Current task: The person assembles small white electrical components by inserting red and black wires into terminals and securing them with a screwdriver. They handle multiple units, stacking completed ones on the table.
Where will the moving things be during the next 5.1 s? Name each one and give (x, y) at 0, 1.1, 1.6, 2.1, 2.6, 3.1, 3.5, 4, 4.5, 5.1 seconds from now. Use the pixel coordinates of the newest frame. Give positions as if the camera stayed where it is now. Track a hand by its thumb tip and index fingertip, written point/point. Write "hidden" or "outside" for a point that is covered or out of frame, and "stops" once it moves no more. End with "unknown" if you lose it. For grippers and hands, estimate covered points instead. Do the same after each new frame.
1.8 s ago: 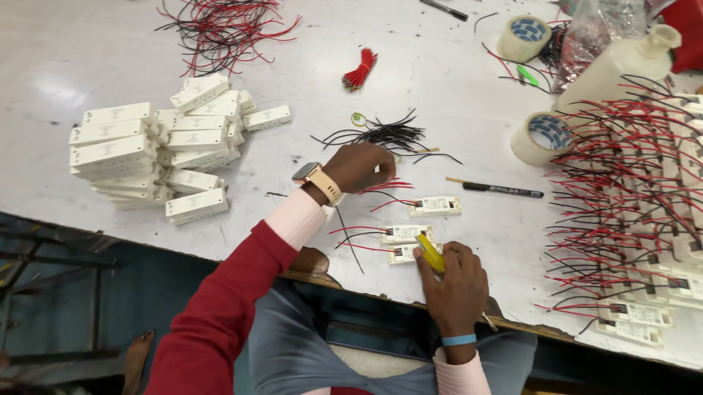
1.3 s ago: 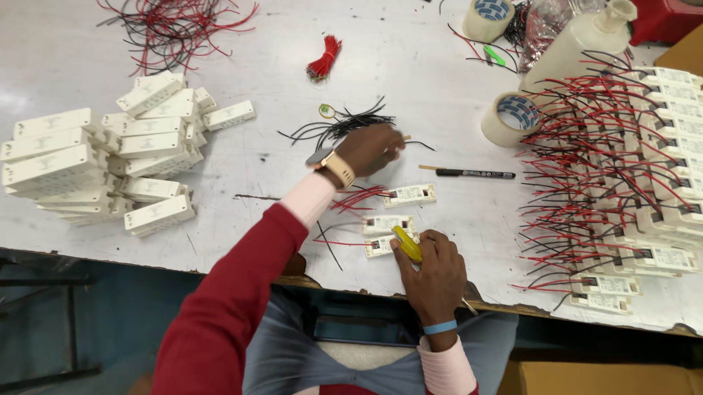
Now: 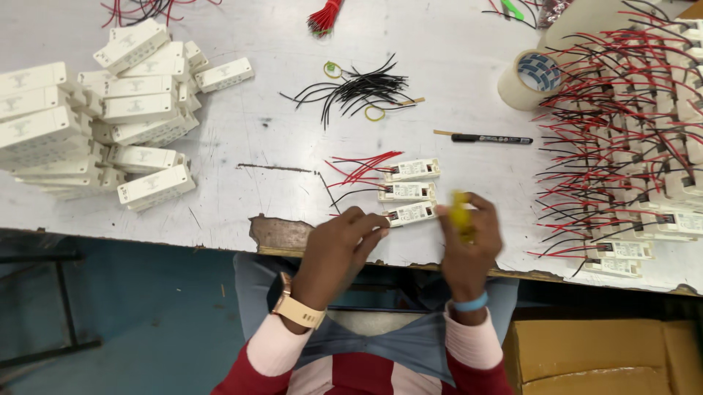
yellow-handled screwdriver: (461, 217) (448, 169) (454, 178) (470, 195) (449, 182) (473, 182) stops
white driver module with wires: (412, 170) (412, 170) (412, 170) (412, 170) (412, 170) (412, 170) (412, 170) (412, 170) (412, 170) (376, 179)
white driver module with wires: (406, 191) (406, 191) (406, 191) (406, 191) (406, 191) (406, 191) (406, 191) (406, 191) (396, 205) (383, 198)
white driver module with wires: (412, 214) (393, 217) (393, 217) (404, 219) (404, 219) (391, 226) (402, 217) (400, 213) (398, 222) (387, 214)
left hand: (381, 230)/(381, 223) (378, 227)/(372, 222) (380, 222)/(374, 220) (372, 226)/(369, 215) (370, 238)/(375, 209) (311, 241)/(329, 223) (314, 82)/(313, 69) (359, 119)/(359, 102) (356, 165)/(358, 146) (338, 164)/(346, 164)
right hand: (437, 205)/(451, 215) (428, 158)/(433, 196) (434, 168)/(434, 203) (509, 180)/(464, 197) (429, 190)/(447, 174) (387, 230)/(389, 212) (393, 225)/(399, 206) (381, 224)/(395, 191) (376, 238)/(393, 192) (385, 230)/(377, 161)

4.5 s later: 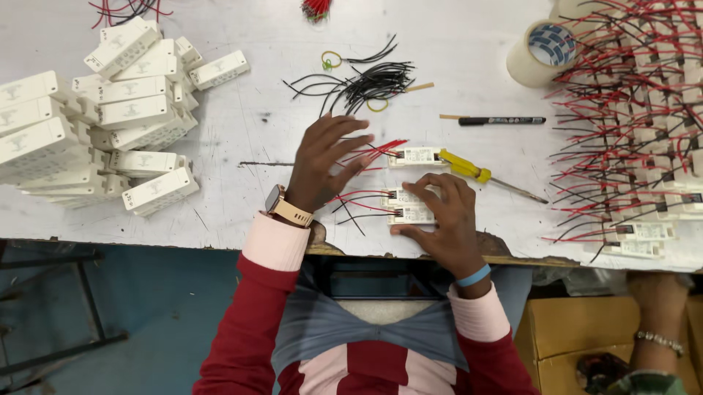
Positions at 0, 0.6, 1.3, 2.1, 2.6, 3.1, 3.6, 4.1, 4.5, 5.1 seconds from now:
black marker pen: (502, 121) (502, 121) (502, 121) (502, 121) (502, 121) (435, 114) (393, 110) (424, 142) stops
white driver module with wires: (417, 157) (392, 171) (544, 132) (518, 99) stops
white driver module with wires: (409, 197) (397, 191) (534, 160) (518, 138) stops
white driver module with wires: (412, 216) (397, 207) (523, 175) (523, 164) stops
white driver module with wires: hidden hidden hidden outside outside outside (647, 151) (511, 79) (555, 56) (516, 38)
short black wire: (364, 216) (364, 205) (491, 150) (474, 147) stops
left hand: (366, 159)/(368, 140) (348, 159)/(356, 158) (360, 150)/(360, 139) (366, 153)/(364, 149) (434, 156)/(441, 145) (487, 118)/(475, 114) (396, 118)/(390, 110) (395, 149)/(398, 140) stops
right hand: (389, 232)/(406, 186) (398, 223)/(388, 153) (508, 184)/(561, 112) outside (689, 222)/outside outside (645, 186)/outside (522, 88)/(528, 81) (559, 62)/(574, 41) (539, 20)/(541, 18)

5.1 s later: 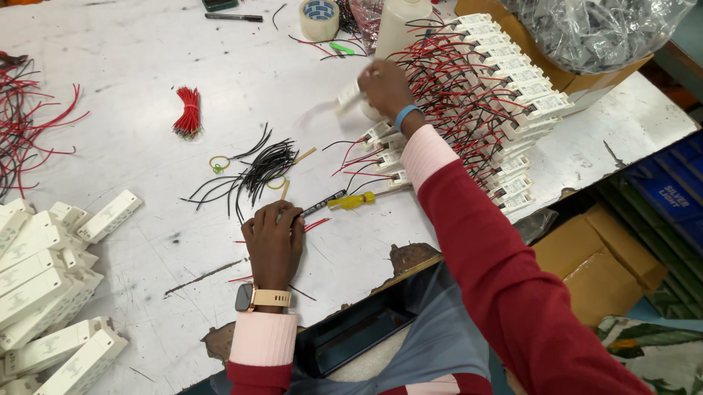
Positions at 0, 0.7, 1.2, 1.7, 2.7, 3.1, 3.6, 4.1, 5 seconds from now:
black marker pen: (319, 205) (318, 204) (308, 213) (314, 206) (309, 269) (321, 265) (323, 264) (330, 242) (344, 233)
white driver module with wires: (351, 97) (357, 122) (370, 131) stops
white driver module: (86, 362) (86, 362) (86, 362) (86, 362) (86, 362) (64, 367) (70, 358) (269, 306) (331, 282)
white driver module: hidden hidden hidden hidden hidden hidden hidden (257, 308) (311, 278)
left hand: (301, 220)/(299, 212) (301, 221)/(298, 212) (285, 228)/(283, 225) (285, 222)/(287, 202) (79, 393)/(78, 377) outside/(18, 372) (77, 392)/(32, 372) (275, 314)/(255, 290) (298, 284)/(299, 281)
right hand: (361, 79)/(362, 77) (359, 124)/(355, 117) (377, 155)/(369, 140) unknown

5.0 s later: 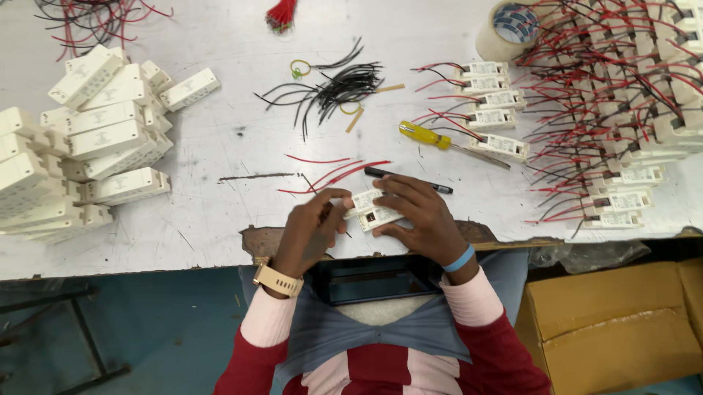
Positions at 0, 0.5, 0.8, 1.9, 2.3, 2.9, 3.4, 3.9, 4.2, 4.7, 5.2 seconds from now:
white driver module: (381, 216) (383, 214) (381, 227) hidden (393, 197) (373, 191) (350, 182) (356, 201) (356, 207) (353, 206) (350, 194)
white driver module: (365, 202) (387, 193) (368, 214) hidden (387, 181) (366, 174) (348, 160) (355, 183) (350, 189) (349, 188) (347, 176)
white driver module: hidden hidden hidden hidden hidden (372, 214) (353, 199) (360, 221) (359, 226) (358, 223) (358, 211)
white driver module: (126, 184) (126, 184) (126, 184) (126, 184) (126, 184) (126, 184) (126, 184) (126, 184) (136, 179) (317, 244) (352, 234)
left hand: (351, 202)/(353, 201) (359, 240)/(353, 214) (370, 234)/(355, 196) unknown
right hand: (376, 235)/(376, 202) (363, 221)/(394, 172) (392, 209)/(391, 181) (388, 224)/(377, 198) (395, 216)/(391, 185) (378, 235)/(373, 189) (349, 211)/(346, 170) (352, 236)/(352, 194) (352, 243)/(351, 193) (351, 241)/(351, 191) (357, 227)/(354, 194)

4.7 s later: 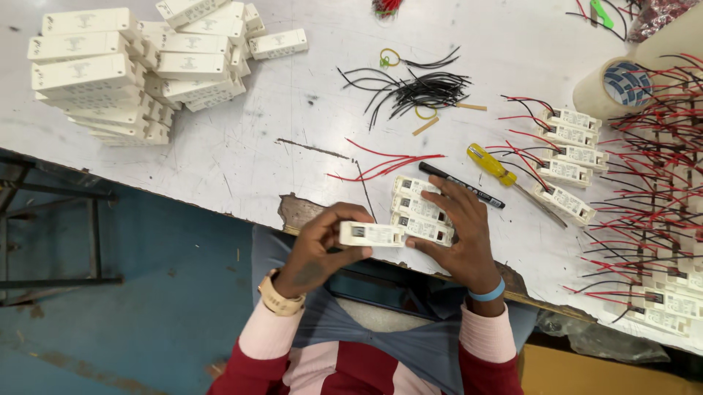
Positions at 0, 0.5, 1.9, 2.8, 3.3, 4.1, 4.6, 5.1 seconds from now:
white driver module: (420, 208) (420, 196) (421, 174) stops
white driver module: (420, 190) (422, 178) (426, 155) stops
white driver module: (421, 227) (425, 216) (428, 204) (432, 196) (431, 194) (434, 190) (427, 189) (425, 191)
white driver module: (371, 235) (405, 236) (428, 217) (431, 210) (430, 208) (432, 206) (424, 205) (421, 211)
short red wire: hidden (359, 170) (359, 170) (351, 177) (347, 184) (350, 183) (355, 194) (364, 228)
left hand: (371, 253)/(369, 221) (402, 252)/(396, 222) (345, 137)/(358, 121) (375, 161)/(375, 153) (372, 167)/(372, 158) (372, 167)/(376, 159) (376, 177)/(383, 167) (389, 206)/(398, 198)
right hand: (407, 243)/(424, 193) (417, 231)/(426, 197) (418, 224)/(427, 194) (419, 218)/(432, 191) (420, 218)/(433, 190) (423, 216)/(433, 187) (418, 212)/(429, 180) (416, 197)/(431, 175)

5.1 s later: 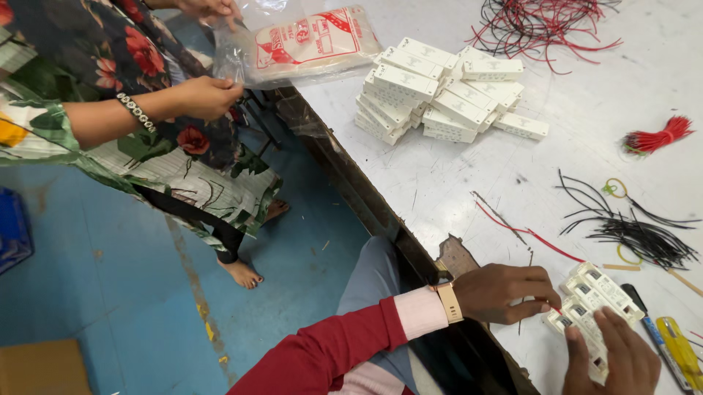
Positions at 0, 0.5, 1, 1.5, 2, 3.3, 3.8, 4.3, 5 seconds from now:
yellow-handled screwdriver: (688, 362) (688, 362) (688, 362) (688, 362) (688, 362) (698, 345) outside outside outside
white driver module: (587, 323) hidden hidden hidden (601, 330) stops
short red wire: (554, 308) (559, 305) (562, 304) (557, 306) (566, 315) (587, 270) (591, 278) (589, 277) (585, 283)
left hand: (543, 311)/(555, 310) (550, 309)/(559, 306) (546, 303)/(553, 295) (550, 310)/(555, 303) (551, 313)/(556, 307) (588, 275)/(587, 270) (585, 280)/(585, 277) (583, 280)/(580, 274) (582, 285)/(583, 280)
right hand: (569, 322)/(599, 313) (567, 304)/(570, 301) (575, 313)/(577, 317) (575, 315)/(574, 310) (567, 329)/(571, 326) (679, 360)/(693, 350) outside outside outside/(672, 289)

